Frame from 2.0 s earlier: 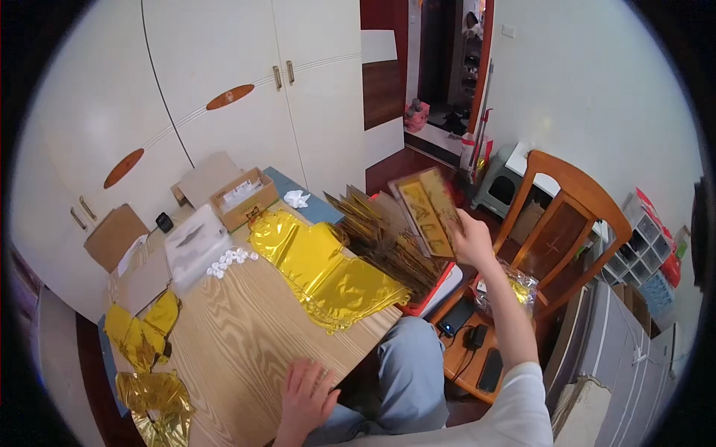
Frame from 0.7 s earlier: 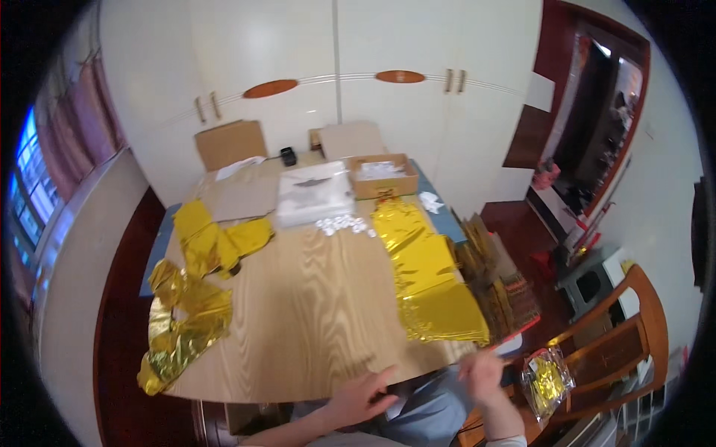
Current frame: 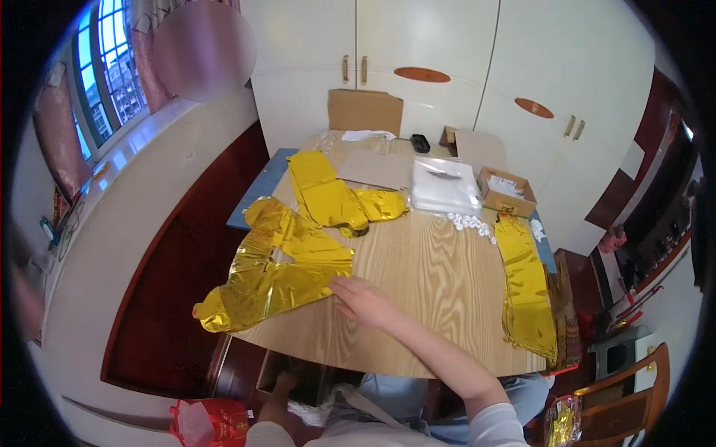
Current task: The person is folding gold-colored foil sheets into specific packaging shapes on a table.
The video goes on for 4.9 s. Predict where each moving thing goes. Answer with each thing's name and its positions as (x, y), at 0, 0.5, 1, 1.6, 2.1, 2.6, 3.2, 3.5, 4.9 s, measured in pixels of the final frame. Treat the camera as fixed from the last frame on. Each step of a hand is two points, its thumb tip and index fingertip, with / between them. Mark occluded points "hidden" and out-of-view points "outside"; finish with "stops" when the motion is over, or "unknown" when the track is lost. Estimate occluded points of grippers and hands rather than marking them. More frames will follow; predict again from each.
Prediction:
gold foil letter A balloon: (282, 274) (286, 272) (266, 268) (268, 267) (270, 268) (271, 265) (272, 262) (271, 262) (246, 257)
left hand: (301, 377)/(295, 373) (314, 386)/(317, 384) (315, 290)/(310, 278) (324, 292)/(319, 285) (327, 294)/(322, 287) (323, 286)/(318, 282) (323, 279)/(311, 282) (320, 276)/(313, 276) (208, 233)/(204, 243)
right hand: (338, 306)/(333, 285) (343, 291)/(345, 289) (330, 283)/(331, 280) (342, 295)/(342, 286) (343, 283)/(343, 282) (345, 283)/(341, 274) (347, 283)/(342, 273) (344, 296)/(344, 280) (338, 300)/(339, 276)

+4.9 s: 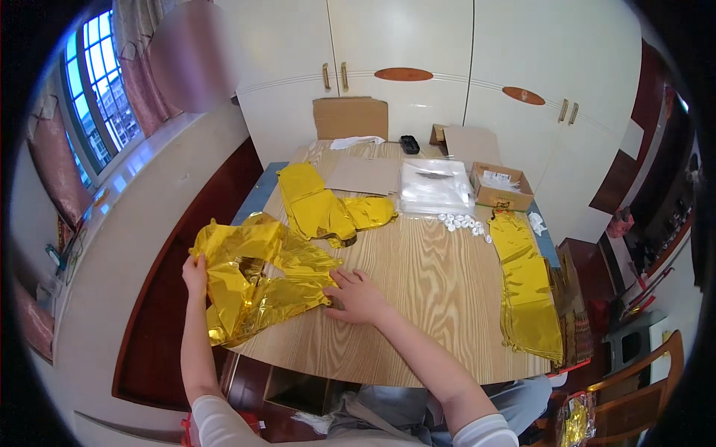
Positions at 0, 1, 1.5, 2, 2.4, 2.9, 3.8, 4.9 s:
gold foil letter A balloon: (241, 274) (110, 238) (335, 295) (401, 258) (437, 294) (461, 294) (378, 338) (378, 338)
gold foil letter balloon: (526, 286) (526, 286) (526, 286) (526, 286) (526, 286) (526, 286) (529, 286) (529, 272)
left hand: (201, 253)/(198, 263) (70, 216)/(65, 210) (278, 350)/(305, 330) (320, 163)/(318, 176) (387, 233)/(380, 230) (419, 306)/(428, 276) (511, 303)/(511, 299) (521, 306)/(517, 285)
right hand: (327, 312)/(327, 287) (328, 312)/(328, 287) (341, 321)/(347, 258) (483, 283)/(491, 232) (497, 327)/(502, 318) (516, 329)/(527, 302) (529, 308)/(529, 305) (546, 289)/(541, 294)

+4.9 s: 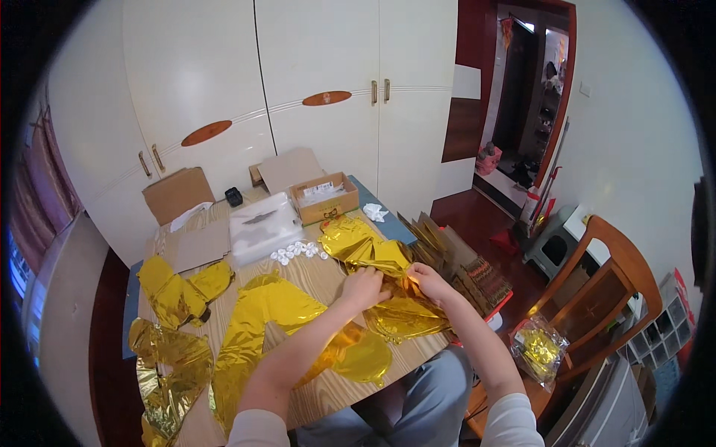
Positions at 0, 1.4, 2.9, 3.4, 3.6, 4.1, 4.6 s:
gold foil letter balloon: (380, 263) (489, 231) (305, 346) (305, 346) (309, 348) (303, 347) (303, 351)
left hand: (390, 296)/(376, 279) (374, 268)/(369, 245) (275, 348)/(259, 317) (279, 347)/(267, 318) (283, 354)/(270, 324) stops
right hand: (406, 269)/(404, 275) (496, 228)/(494, 229) (344, 343)/(337, 322) (342, 341)/(337, 320) (344, 342)/(339, 321) (345, 354)/(341, 326) (344, 360)/(339, 329)

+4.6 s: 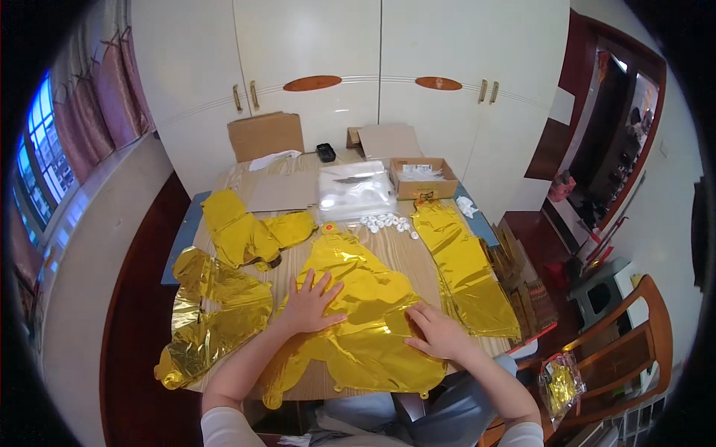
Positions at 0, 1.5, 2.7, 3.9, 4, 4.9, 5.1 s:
gold foil letter balloon: (367, 322) (412, 334) stops
gold foil letter balloon: (246, 232) (248, 232) (245, 232) (273, 234) (292, 266) (361, 312) (370, 314)
left hand: (344, 318)/(340, 283) (228, 252)/(228, 249) (235, 251)/(236, 248) (238, 237)/(236, 239) (245, 235)/(245, 244) (314, 259)/(301, 236) (322, 262)/(311, 237)
right hand: (408, 341)/(412, 310) (253, 255)/(258, 252) (253, 253)/(260, 249) (277, 260)/(256, 257) (297, 311)/(275, 312) (351, 391)/(329, 381) (358, 399)/(337, 385)

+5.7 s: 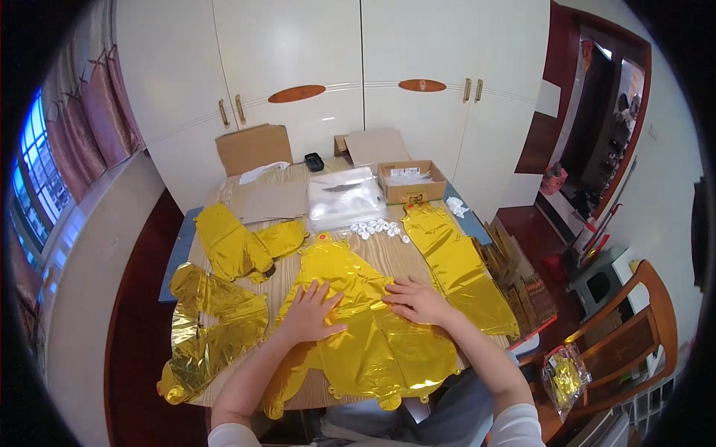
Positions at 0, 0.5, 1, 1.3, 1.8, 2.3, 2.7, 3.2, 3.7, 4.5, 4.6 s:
left hand: (344, 329)/(339, 291) (358, 326)/(348, 290) (356, 328)/(346, 291) (343, 307)/(336, 276) (338, 300)/(336, 272) (356, 320)/(358, 285) (358, 324)/(359, 288) (358, 325)/(357, 287) (355, 323)/(350, 294) (362, 305)/(367, 287) (362, 303)/(367, 285)
right hand: (395, 310)/(386, 298) (395, 310)/(387, 298) (390, 302)/(386, 285) (386, 308)/(382, 286) (355, 397)/(339, 366) (356, 400)/(339, 370) (388, 293)/(399, 274) (379, 287)/(389, 274) (373, 340)/(375, 300) (368, 343)/(368, 304) (367, 344)/(368, 304)

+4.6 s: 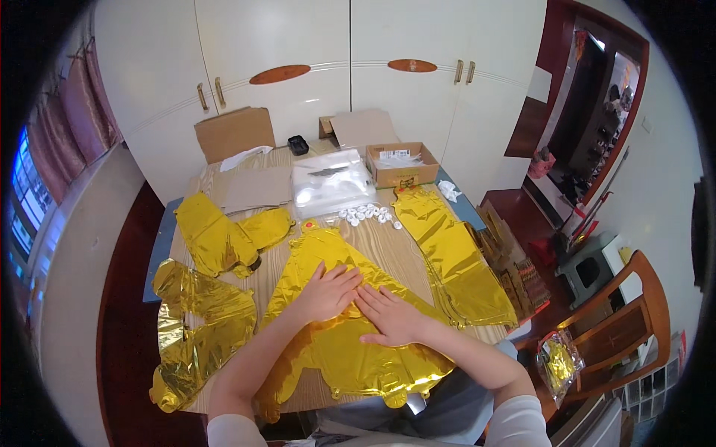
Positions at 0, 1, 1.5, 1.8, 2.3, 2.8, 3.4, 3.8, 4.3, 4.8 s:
gold foil letter balloon: (356, 330) (367, 329) (366, 330) (356, 329) (351, 331) (351, 332) (348, 314) stops
left hand: (355, 295)/(358, 275) (359, 314)/(365, 277) stops
right hand: (362, 338)/(360, 296) (455, 389)/(459, 380) (418, 380)/(423, 373) (385, 399)/(381, 389) (400, 376)/(400, 352) (391, 383)/(389, 357) (389, 383)/(388, 357) (389, 391)/(388, 363) (410, 391)/(395, 381) (409, 392)/(401, 386)

